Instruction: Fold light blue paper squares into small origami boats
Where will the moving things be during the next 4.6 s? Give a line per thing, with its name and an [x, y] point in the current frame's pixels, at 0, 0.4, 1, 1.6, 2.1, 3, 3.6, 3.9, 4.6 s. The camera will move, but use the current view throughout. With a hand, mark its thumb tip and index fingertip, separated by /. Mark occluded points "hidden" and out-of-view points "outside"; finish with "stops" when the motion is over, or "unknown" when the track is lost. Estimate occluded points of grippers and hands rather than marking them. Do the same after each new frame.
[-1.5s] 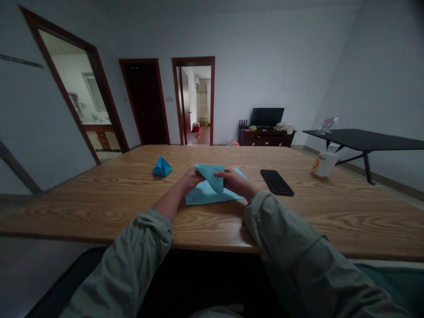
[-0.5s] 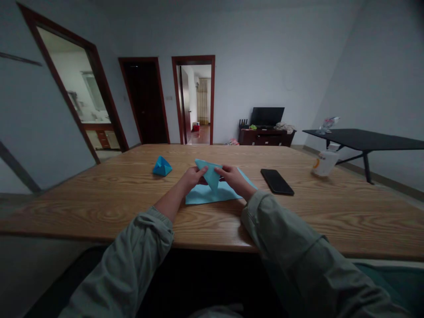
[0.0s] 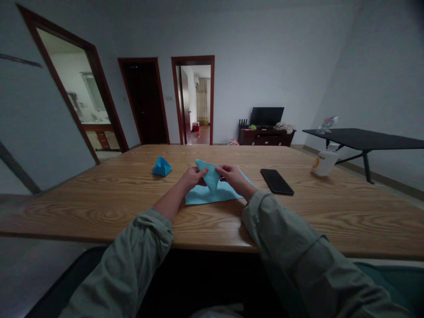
light blue origami boat: [209, 174] [211, 174] [212, 168] [209, 169] [210, 174] [210, 173] [209, 179] [210, 180] [211, 184]
left hand: [210, 168]/[209, 173] [212, 172]/[209, 175] [214, 174]/[212, 164] [211, 176]/[210, 164] [207, 171]/[209, 164] [210, 173]/[205, 160] [210, 177]/[210, 176] [210, 178]/[212, 176] [209, 181]/[209, 178]
right hand: [215, 169]/[215, 173] [216, 168]/[217, 168] [209, 178]/[206, 165] [211, 177]/[210, 161] [220, 173]/[213, 162] [217, 172]/[214, 162] [214, 179]/[210, 175] [211, 177]/[208, 172] [218, 177]/[216, 176]

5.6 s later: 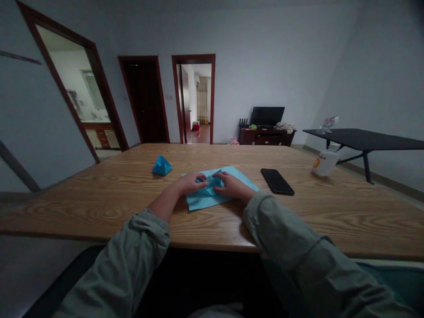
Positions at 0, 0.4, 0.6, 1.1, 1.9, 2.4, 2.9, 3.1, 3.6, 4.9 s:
light blue origami boat: [211, 184] [213, 184] [213, 184] [213, 185] [213, 185] [214, 185] [214, 184] [215, 185] [215, 186] [199, 174]
left hand: [208, 184]/[208, 181] [211, 192]/[211, 185] [212, 196]/[210, 187] unknown

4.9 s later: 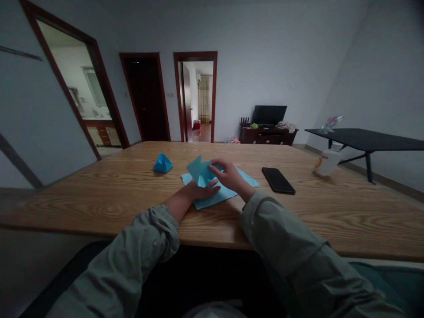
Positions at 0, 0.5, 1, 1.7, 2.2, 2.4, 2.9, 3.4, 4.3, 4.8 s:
light blue origami boat: [201, 172] [198, 180] [208, 179] [213, 179] [215, 179] [214, 169] [174, 167] [143, 167] stops
left hand: [216, 189]/[218, 183] [221, 193]/[222, 184] [208, 176]/[210, 174] [210, 178]/[212, 169] [208, 183]/[210, 178] [203, 172]/[200, 171] unknown
right hand: [210, 168]/[209, 168] [206, 177]/[206, 179] [215, 175]/[215, 176] [221, 175]/[218, 175] [222, 174]/[219, 171] [224, 167]/[224, 156] [231, 177]/[229, 168] [235, 176]/[236, 169] [249, 151]/[239, 155] [209, 190]/[208, 181]

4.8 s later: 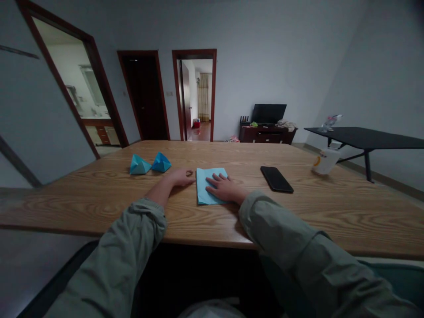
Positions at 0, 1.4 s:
left hand: [195, 180]/[195, 171] [215, 181]/[212, 172]
right hand: [207, 189]/[206, 179] [220, 176]/[219, 167]

